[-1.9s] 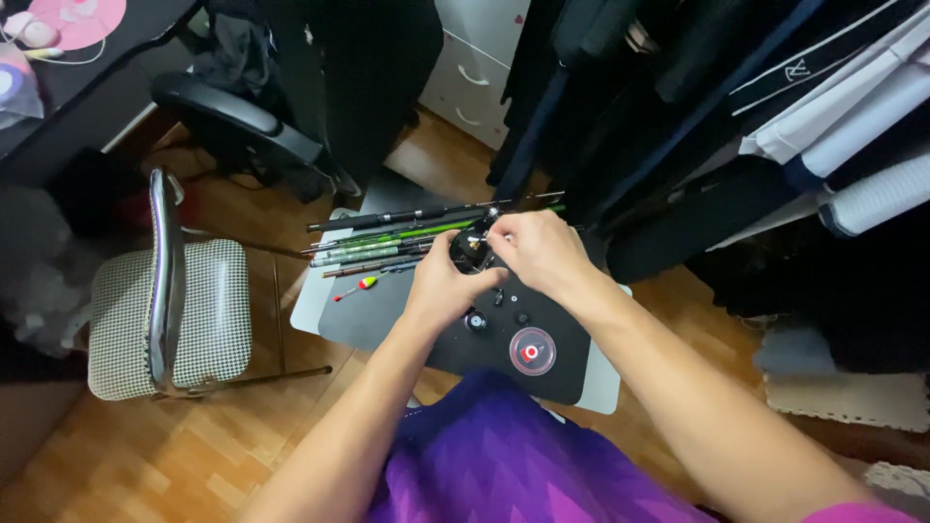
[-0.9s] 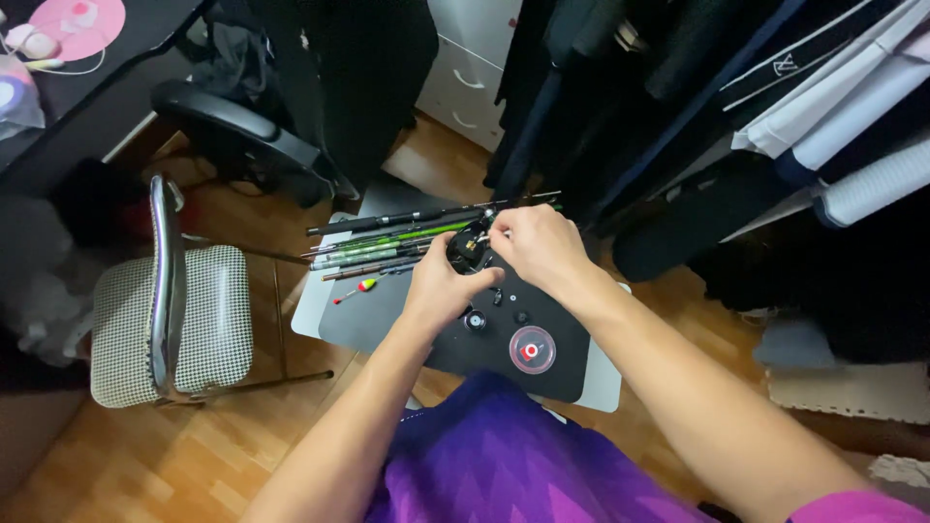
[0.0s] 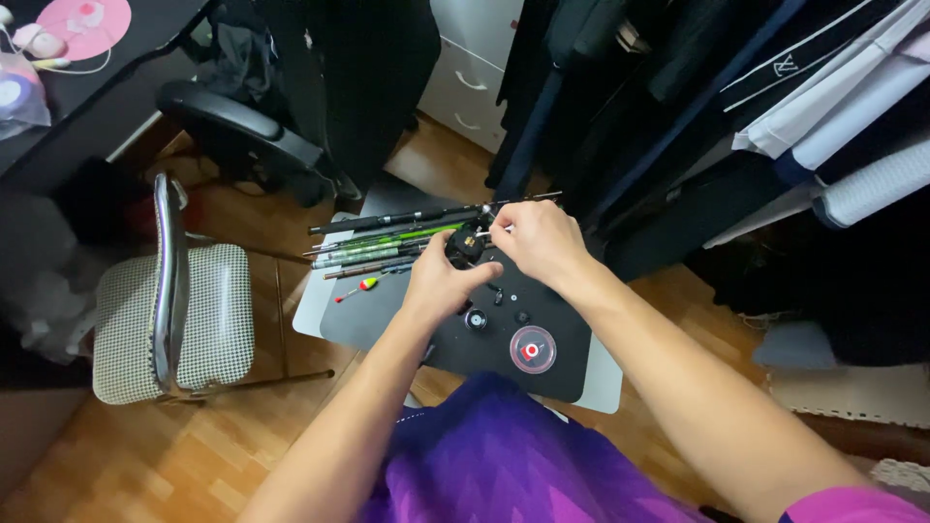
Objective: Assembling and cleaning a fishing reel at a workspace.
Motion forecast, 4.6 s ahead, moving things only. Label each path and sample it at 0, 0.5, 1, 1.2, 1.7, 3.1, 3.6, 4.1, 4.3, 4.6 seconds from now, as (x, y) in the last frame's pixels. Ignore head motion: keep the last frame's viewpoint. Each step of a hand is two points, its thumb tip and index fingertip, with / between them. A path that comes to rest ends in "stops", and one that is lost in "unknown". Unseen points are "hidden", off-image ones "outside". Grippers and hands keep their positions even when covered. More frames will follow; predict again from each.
white cotton swab: (487, 232) (459, 243) (462, 242) (458, 244) (471, 249) (487, 246) (466, 243) (462, 242) stops
left hand: (498, 270)/(454, 234) (485, 262)/(444, 232) (486, 272)/(443, 238) (482, 262)/(439, 230) (482, 268)/(440, 227) (493, 279)/(454, 237) (489, 262)/(455, 235) (481, 253)/(445, 231) stops
right hand: (495, 228)/(500, 231) (466, 240)/(474, 246) (469, 231)/(474, 240) (467, 238)/(470, 245) (482, 244)/(486, 252) (499, 248)/(500, 248) (470, 245)/(473, 244) stops

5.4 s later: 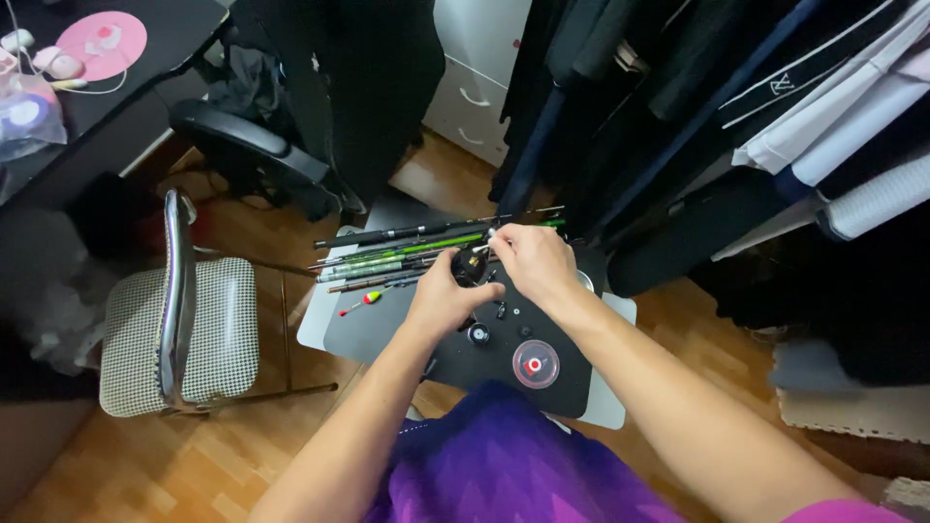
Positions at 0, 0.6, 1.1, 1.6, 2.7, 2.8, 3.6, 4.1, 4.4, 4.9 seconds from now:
black and purple fishing reel: (469, 264) (468, 263) (468, 263) (464, 262) (463, 272) (465, 278) (463, 272) (487, 287) (483, 302) (486, 290)
white cotton swab: (484, 247) (479, 258) (481, 257) (477, 268) (470, 273) (470, 273) (467, 270) (498, 274) (497, 286) (521, 245)
left hand: (501, 292)/(460, 252) (498, 293)/(456, 251) (499, 292)/(460, 251) (493, 286)/(452, 252) (499, 292)/(458, 265) (495, 303)/(459, 272) (494, 291)/(454, 252) (512, 318)/(476, 265) (502, 306)/(496, 304) (482, 275)/(491, 293)
right hand: (493, 238)/(498, 239) (488, 254)/(490, 253) (492, 255)/(492, 253) (487, 264)/(491, 264) (474, 275)/(488, 279) (466, 275)/(482, 274) (478, 266)/(479, 267) (502, 266)/(502, 260) (505, 280)/(506, 274) (528, 243)/(532, 247)

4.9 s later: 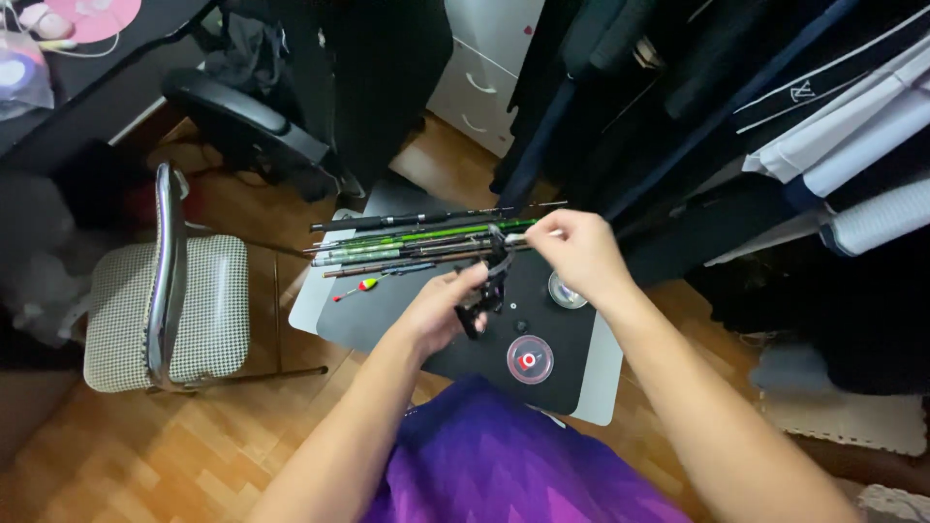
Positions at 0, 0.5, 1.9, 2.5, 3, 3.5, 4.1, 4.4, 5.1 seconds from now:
black and purple fishing reel: (485, 282) (478, 248) (489, 248) (486, 248) (492, 255) (480, 252) stops
white cotton swab: (523, 237) (488, 245) (506, 223) (501, 216) (508, 221) (487, 238) (493, 228) (492, 229) (501, 230)
left hand: (481, 266)/(490, 284) (452, 225)/(491, 238) (463, 213)/(492, 228) (458, 207)/(493, 232) (474, 216)/(497, 236) (465, 205)/(484, 237) (471, 202)/(484, 251) (455, 204)/(487, 242) (450, 205)/(492, 243)
right hand: (530, 235)/(533, 239) (501, 244)/(503, 248) (518, 223)/(520, 228) (514, 215)/(514, 217) (519, 218)/(519, 219) (498, 235)/(501, 236) (504, 228)/(502, 234) (505, 229)/(504, 235) (514, 230)/(515, 236)

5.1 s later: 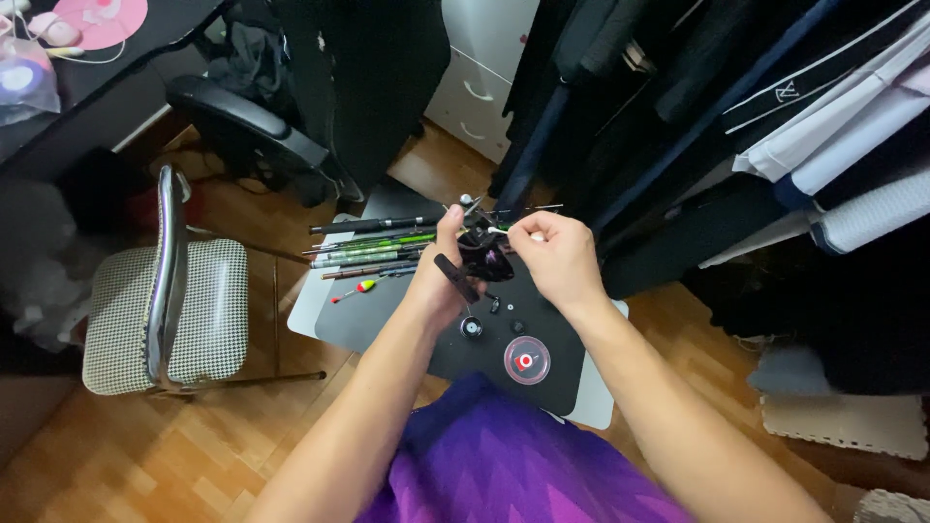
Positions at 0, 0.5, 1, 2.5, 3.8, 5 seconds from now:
black and purple fishing reel: (481, 250) (487, 255) (491, 258) (488, 251) (467, 234) (485, 224)
left hand: (452, 206)/(493, 244) (463, 211)/(493, 245) (477, 219)/(504, 241) (472, 203)/(504, 235) (426, 200)/(479, 216) (514, 238)/(493, 219)
right hand: (514, 232)/(515, 238) (515, 233)/(518, 237) (507, 224)/(509, 224) (508, 231)/(507, 231) (519, 214)/(518, 220) (516, 215)/(519, 212)

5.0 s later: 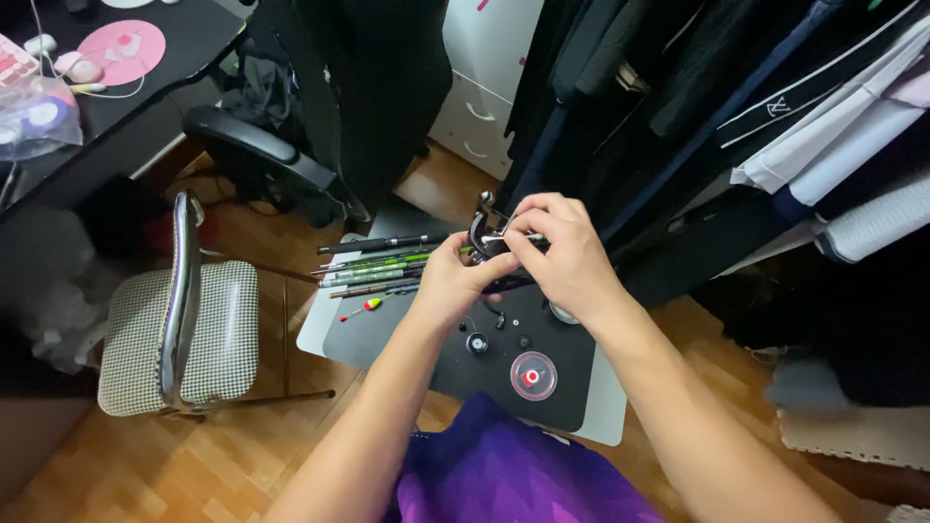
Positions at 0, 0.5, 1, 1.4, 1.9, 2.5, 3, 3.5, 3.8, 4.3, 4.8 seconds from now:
black and purple fishing reel: (484, 244) (486, 248) (485, 250) (477, 244) (495, 255) (508, 258) (500, 258) (503, 261) (506, 259) (497, 259) (476, 261)
white cotton swab: (498, 238) (499, 242) (498, 243) (506, 233) (560, 201) (554, 192) (558, 195) (559, 190) (563, 188) (553, 188) (493, 249)
left hand: (512, 257)/(492, 239) (519, 264)/(485, 243) (517, 268)/(476, 244) (496, 260)/(470, 236) (506, 256)/(490, 242) (477, 229)/(510, 238) (448, 232)/(445, 229) (469, 229)/(477, 235) (438, 222)/(459, 236) (468, 215)/(520, 236) (446, 209)/(500, 245)
right hand: (512, 236)/(515, 232) (508, 242)/(514, 240) (512, 240)/(515, 240) (519, 230)/(523, 232) (568, 209)/(558, 216) (563, 203)/(555, 211) (569, 203)/(558, 215) (569, 200)/(560, 211) (573, 199)/(564, 207) (566, 199)/(556, 209) (507, 250)/(513, 249)

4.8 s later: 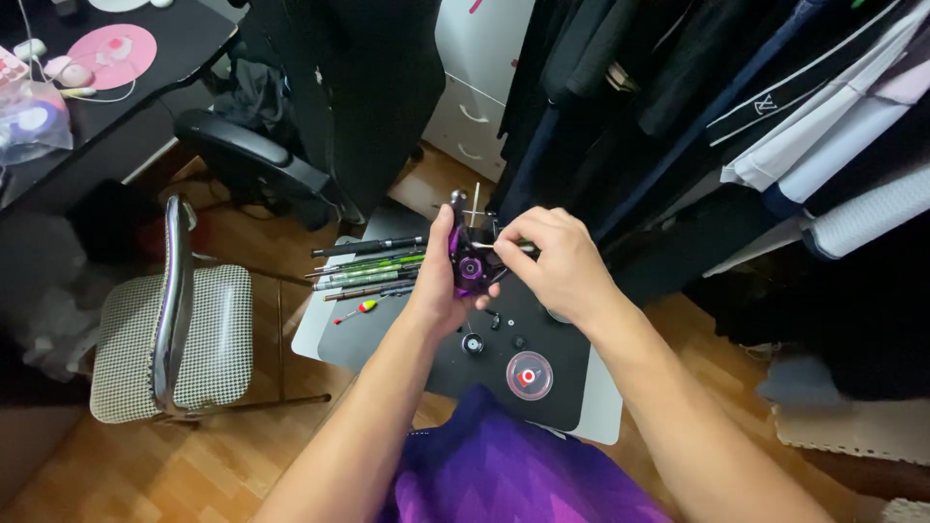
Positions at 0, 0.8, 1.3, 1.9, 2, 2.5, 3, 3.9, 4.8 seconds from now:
white cotton swab: (488, 245) (490, 234) hidden hidden hidden (488, 242) (539, 192) (499, 216) (496, 228)
left hand: (441, 207)/(495, 243) (461, 220)/(496, 258) (478, 236)/(486, 251) (476, 236)/(487, 252) (476, 239)/(486, 250) (464, 227)/(479, 251) (424, 211)/(478, 248) (475, 225)/(482, 239) (478, 236)/(479, 255)
right hand: (502, 247)/(508, 246) (496, 239)/(500, 236) (502, 239)/(506, 237) (501, 242)/(502, 248) (500, 246)/(502, 252) (501, 241)/(500, 243) (556, 195)/(551, 198) (508, 235)/(517, 232) (508, 243)/(513, 244)

